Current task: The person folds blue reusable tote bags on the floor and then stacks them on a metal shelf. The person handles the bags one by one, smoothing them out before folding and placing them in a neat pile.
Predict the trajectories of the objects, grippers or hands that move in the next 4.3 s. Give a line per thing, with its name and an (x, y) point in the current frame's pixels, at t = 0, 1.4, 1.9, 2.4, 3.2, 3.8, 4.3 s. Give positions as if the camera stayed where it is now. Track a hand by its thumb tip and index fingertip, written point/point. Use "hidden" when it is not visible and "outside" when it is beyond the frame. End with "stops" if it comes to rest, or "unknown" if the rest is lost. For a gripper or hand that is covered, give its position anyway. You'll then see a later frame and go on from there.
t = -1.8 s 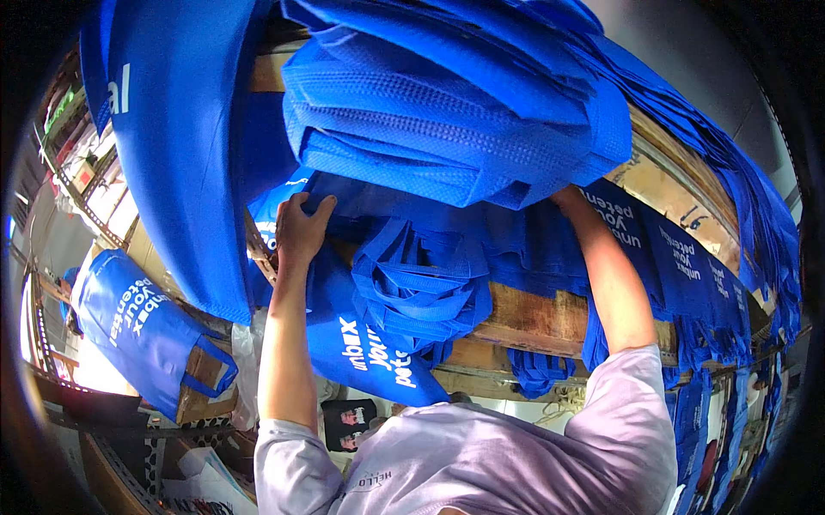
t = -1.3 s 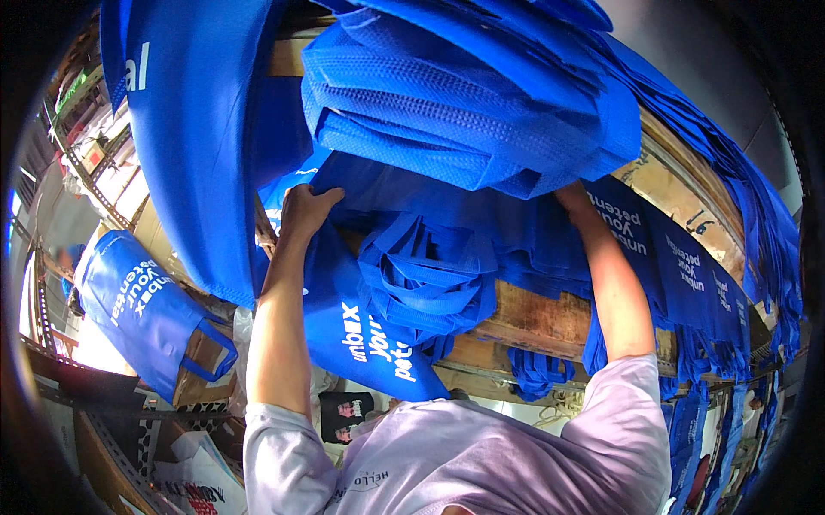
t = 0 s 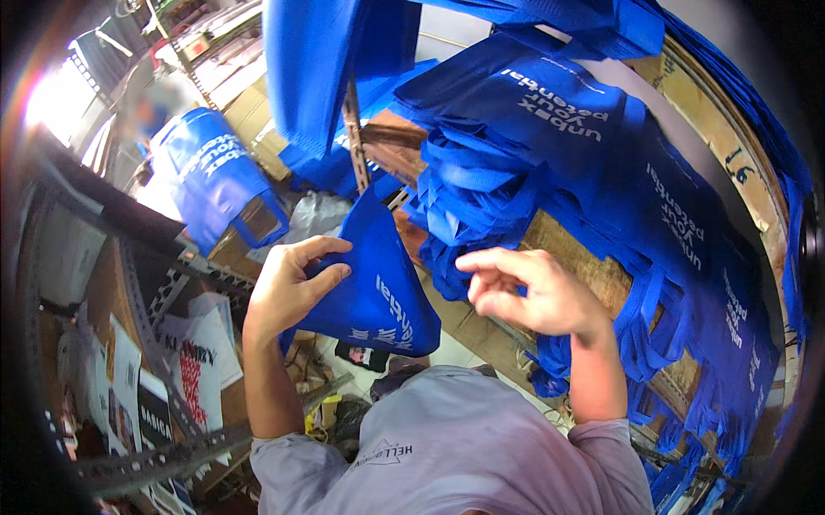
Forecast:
blue printed tote bag: (371, 286) (485, 261) (543, 183) (541, 177) (569, 179) (528, 169) (541, 171)
left hand: (343, 271)/(345, 245) (276, 351)/(247, 277) (459, 87)/(471, 76) (459, 55)/(449, 46) (435, 59)/(436, 52) (405, 100)/(409, 80) (521, 136)/(530, 124)
right hand: (484, 297)/(469, 261) (679, 233)/(670, 218) (693, 141)/(689, 138) (656, 162)/(660, 161) (657, 132)/(664, 131) (586, 198)/(590, 148) (582, 142)/(579, 133)

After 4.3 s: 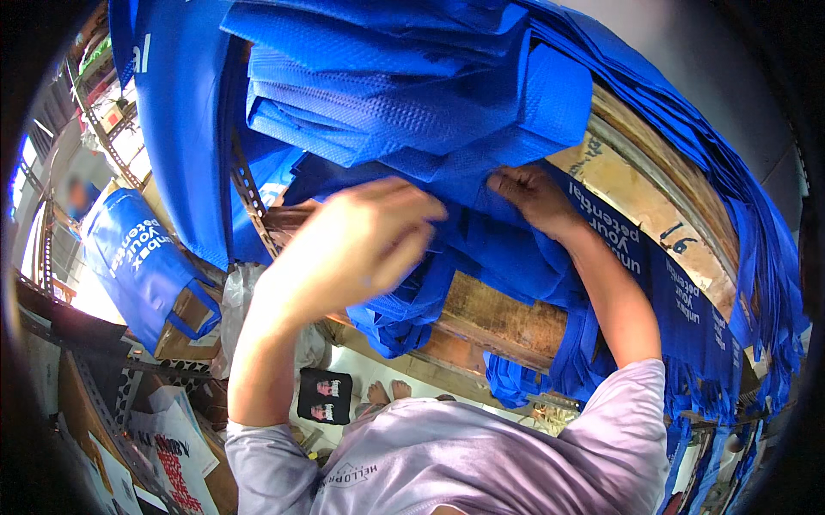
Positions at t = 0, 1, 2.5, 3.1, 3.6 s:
blue printed tote bag: (458, 212) (481, 205) (511, 212) (451, 192) (451, 198)
left hand: (415, 230)/(425, 209) (428, 194)/(440, 176) (458, 212)/(509, 175) (440, 348)/(438, 242) (318, 241)/(334, 193)
right hand: (494, 187)/(490, 175) (519, 152)/(534, 126) (520, 259)/(501, 194) (507, 261)/(485, 213) (537, 206)/(545, 172)

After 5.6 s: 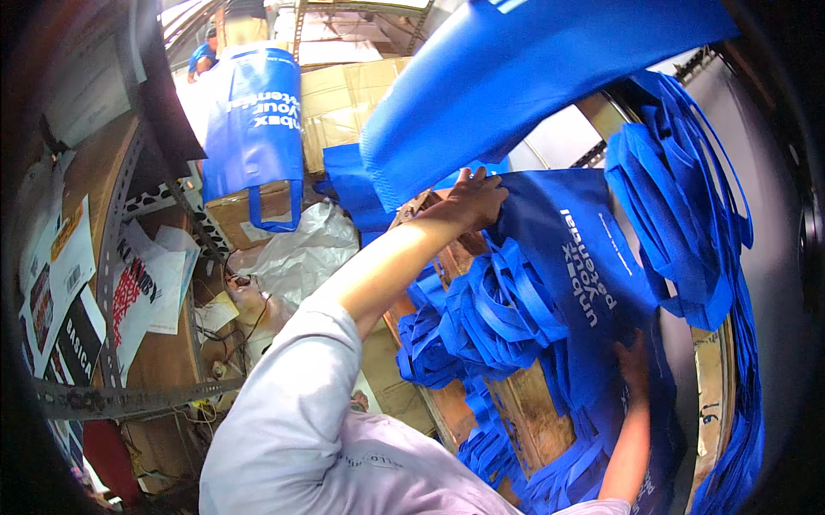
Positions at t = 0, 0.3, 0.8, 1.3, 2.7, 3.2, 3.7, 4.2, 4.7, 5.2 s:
blue printed tote bag: (255, 122) (255, 122) (255, 122) (255, 122) (241, 189) (365, 305) (551, 462) (611, 348) (579, 300) (566, 311)
left hand: (492, 214)/(501, 195) (473, 230)/(493, 200) (301, 325)/(304, 321) (262, 357)/(266, 356) (228, 307)/(252, 303) (276, 349)/(287, 332) (399, 447)/(413, 410) (605, 199)/(591, 189) (545, 182)/(539, 168) (570, 188)/(563, 174)
right hand: (618, 343)/(633, 330) (626, 337)/(633, 326) (469, 453)/(452, 410) (332, 159)/(337, 174) (277, 216)/(271, 185) (543, 417)/(535, 380) (628, 496)/(625, 485) (655, 419)/(660, 409) (629, 362)/(628, 354) (609, 347)/(613, 341)

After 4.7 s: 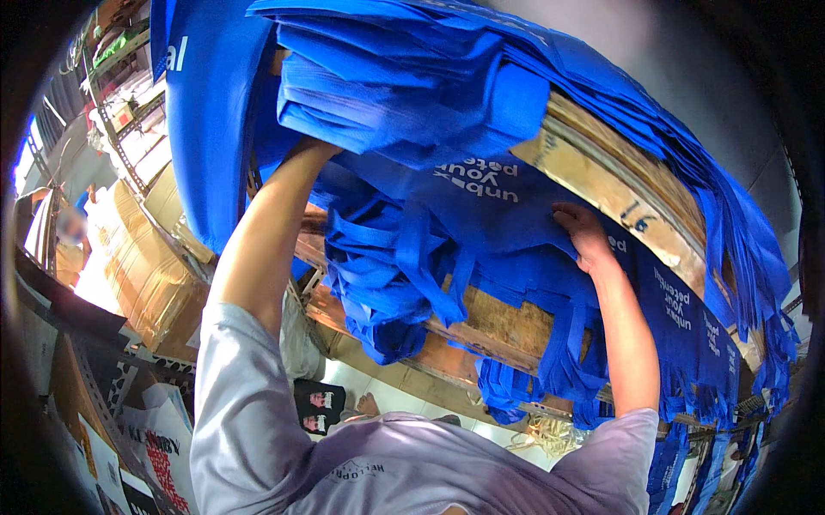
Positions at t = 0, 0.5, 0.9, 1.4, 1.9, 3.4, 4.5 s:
blue printed tote bag: (458, 200) (453, 217) (436, 162) (436, 162) hidden hidden hidden
bunch of blue tote bags: (224, 239) (224, 239) (224, 239) (224, 239) (224, 239) (277, 200) (122, 229)
left hand: (358, 130)/(349, 123) (376, 119)/(365, 113) (291, 347)/(293, 343) (347, 456)/(351, 459) (364, 482)/(368, 481) (307, 434)/(315, 437) (308, 448)/(311, 446)
right hand: (556, 214)/(551, 208) (526, 215)/(527, 207) (491, 283)/(483, 249) (266, 334)/(268, 335) (216, 197)/(218, 194) (288, 166)/(279, 154) (164, 156)/(163, 155)

